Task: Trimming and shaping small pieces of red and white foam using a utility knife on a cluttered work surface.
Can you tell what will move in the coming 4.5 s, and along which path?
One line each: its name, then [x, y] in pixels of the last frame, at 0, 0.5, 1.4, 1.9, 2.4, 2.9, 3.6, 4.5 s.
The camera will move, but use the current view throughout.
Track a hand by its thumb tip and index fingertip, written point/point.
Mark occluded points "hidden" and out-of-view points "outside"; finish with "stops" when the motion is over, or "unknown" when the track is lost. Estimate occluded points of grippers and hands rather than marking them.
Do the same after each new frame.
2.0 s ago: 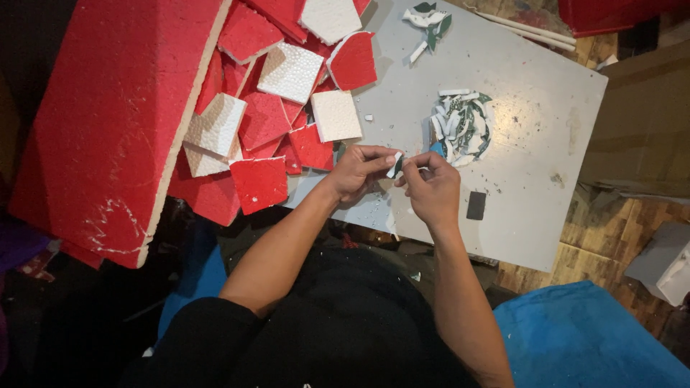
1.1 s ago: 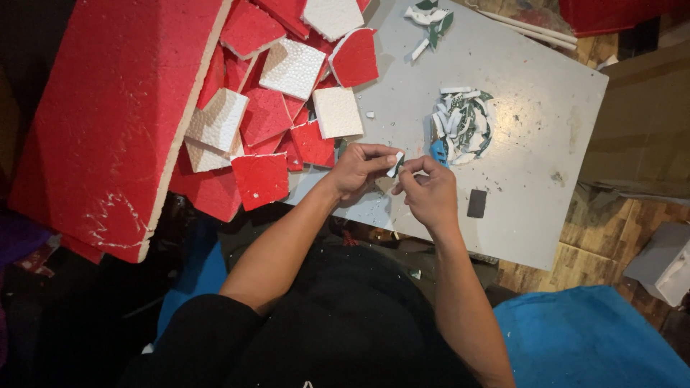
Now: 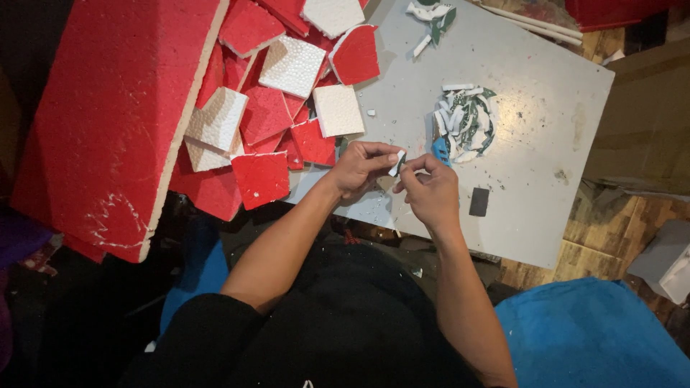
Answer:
small green and white foam leaf: [398, 163] [396, 148] [399, 152] [401, 160] stops
slim knife with tan handle: [404, 185] [415, 216] [421, 211] [417, 189] hidden hidden hidden hidden
left hand: [397, 159]/[401, 151] [390, 147]/[396, 137] [395, 157]/[403, 143] [395, 163]/[401, 151] stops
right hand: [403, 170]/[401, 173] [410, 171]/[409, 174] [416, 161]/[415, 164] [413, 160]/[411, 161] [413, 159]/[411, 161] [412, 163]/[410, 165] stops

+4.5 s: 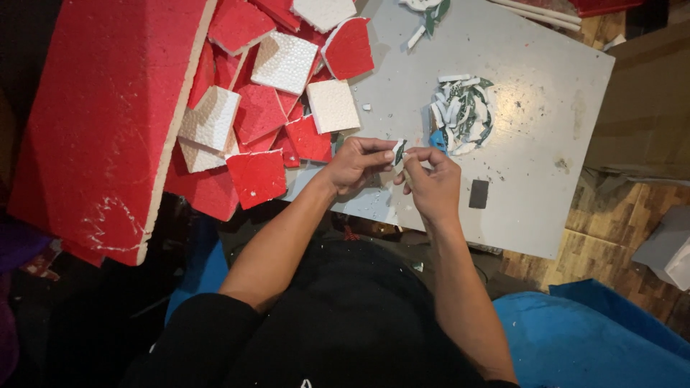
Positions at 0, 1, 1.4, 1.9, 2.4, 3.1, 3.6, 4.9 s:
slim knife with tan handle: hidden hidden hidden [409, 187] [427, 205] [403, 212] [405, 211] [411, 210]
left hand: [394, 156]/[397, 144] [394, 157]/[398, 145] [395, 157]/[398, 145] [392, 154]/[397, 142] [397, 156]/[407, 150] [397, 138]/[402, 138] [392, 145]/[401, 139] [395, 148]/[400, 134]
right hand: [408, 159]/[404, 159] [410, 156]/[406, 157] [409, 157]/[405, 156] [407, 168]/[404, 170] [417, 156]/[418, 162] [417, 168]/[416, 173] stops

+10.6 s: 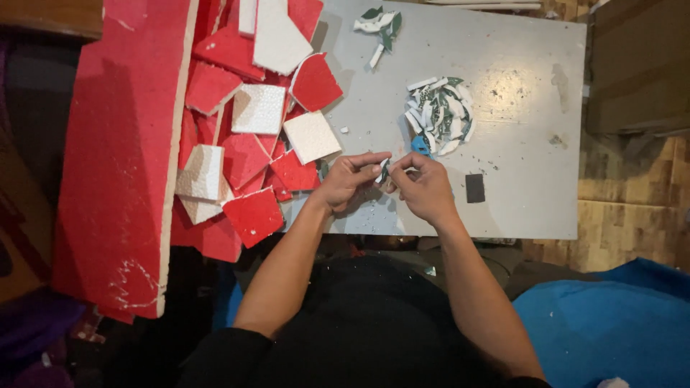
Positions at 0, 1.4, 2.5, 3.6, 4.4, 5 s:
small green and white foam leaf: [383, 170] [382, 171] [383, 171] [371, 160] [375, 163] [378, 170]
left hand: [382, 172]/[386, 156] [383, 171]/[387, 154] [382, 170]/[385, 154] [374, 165]/[374, 149] [374, 161]/[379, 149] [376, 171]/[377, 157]

